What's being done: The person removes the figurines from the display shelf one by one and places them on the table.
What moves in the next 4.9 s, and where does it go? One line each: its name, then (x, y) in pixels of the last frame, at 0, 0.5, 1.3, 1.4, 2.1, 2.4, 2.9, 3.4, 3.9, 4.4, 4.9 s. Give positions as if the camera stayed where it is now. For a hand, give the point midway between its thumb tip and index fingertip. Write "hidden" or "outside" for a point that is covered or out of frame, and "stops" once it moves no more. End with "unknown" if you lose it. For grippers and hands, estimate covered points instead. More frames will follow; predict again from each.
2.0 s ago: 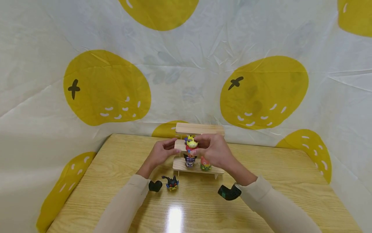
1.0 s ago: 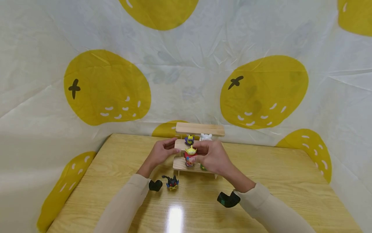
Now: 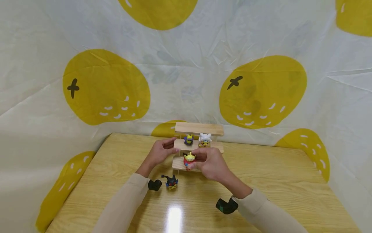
yellow-headed figurine in red outfit: (189, 161) (189, 164) (188, 168) (187, 168) (186, 170) (186, 171) (185, 173) (185, 174) (185, 174) (184, 176) (184, 177)
right hand: (193, 161) (192, 164) (191, 167) (191, 167) (189, 170) (189, 172) (188, 173) (188, 174) (188, 176) (187, 177) (186, 179)

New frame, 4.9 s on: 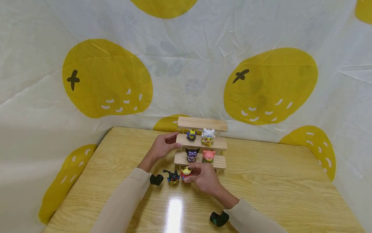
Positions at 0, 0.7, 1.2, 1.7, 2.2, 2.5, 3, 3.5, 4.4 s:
right hand: (189, 175) (189, 176) (189, 178) (188, 179) (195, 174) (200, 169) (205, 156) (211, 145) (215, 134)

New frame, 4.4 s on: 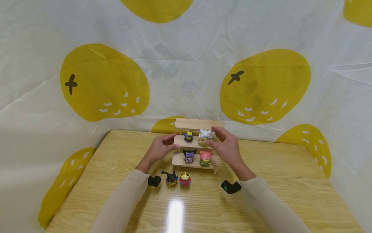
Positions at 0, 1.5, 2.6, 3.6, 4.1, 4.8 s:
white-hooded yellow figurine: (205, 137) (207, 137) (211, 137) (211, 143) (211, 147) (209, 151)
right hand: (212, 134) (211, 135) (214, 136) (215, 142) (215, 145) (213, 151)

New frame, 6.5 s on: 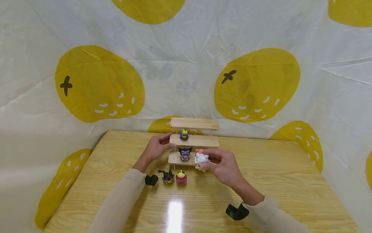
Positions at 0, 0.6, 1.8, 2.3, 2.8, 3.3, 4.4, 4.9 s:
white-hooded yellow figurine: (201, 161) (201, 165) (199, 169) (198, 169) (198, 170) (197, 171) (195, 174) (195, 175)
right hand: (204, 160) (204, 163) (201, 169) (201, 170) (200, 171) (199, 172) (199, 174) (198, 175)

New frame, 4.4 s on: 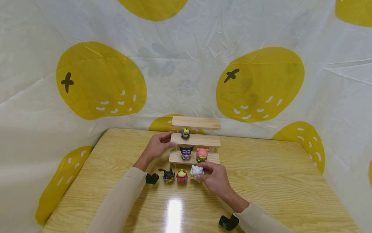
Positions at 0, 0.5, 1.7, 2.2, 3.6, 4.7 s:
right hand: (200, 173) (198, 175) (198, 177) (199, 177) (210, 161) (202, 144)

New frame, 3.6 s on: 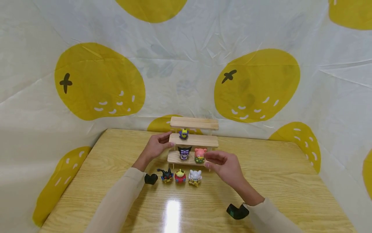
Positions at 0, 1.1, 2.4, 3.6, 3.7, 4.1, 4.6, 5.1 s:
small purple and yellow figurine: (184, 134) (184, 134) (184, 134) (185, 135) (186, 135) (190, 136) (195, 137) (200, 139)
right hand: (208, 161) (200, 144) (188, 131) (188, 133) (189, 133) (193, 134) (198, 135) (203, 137)

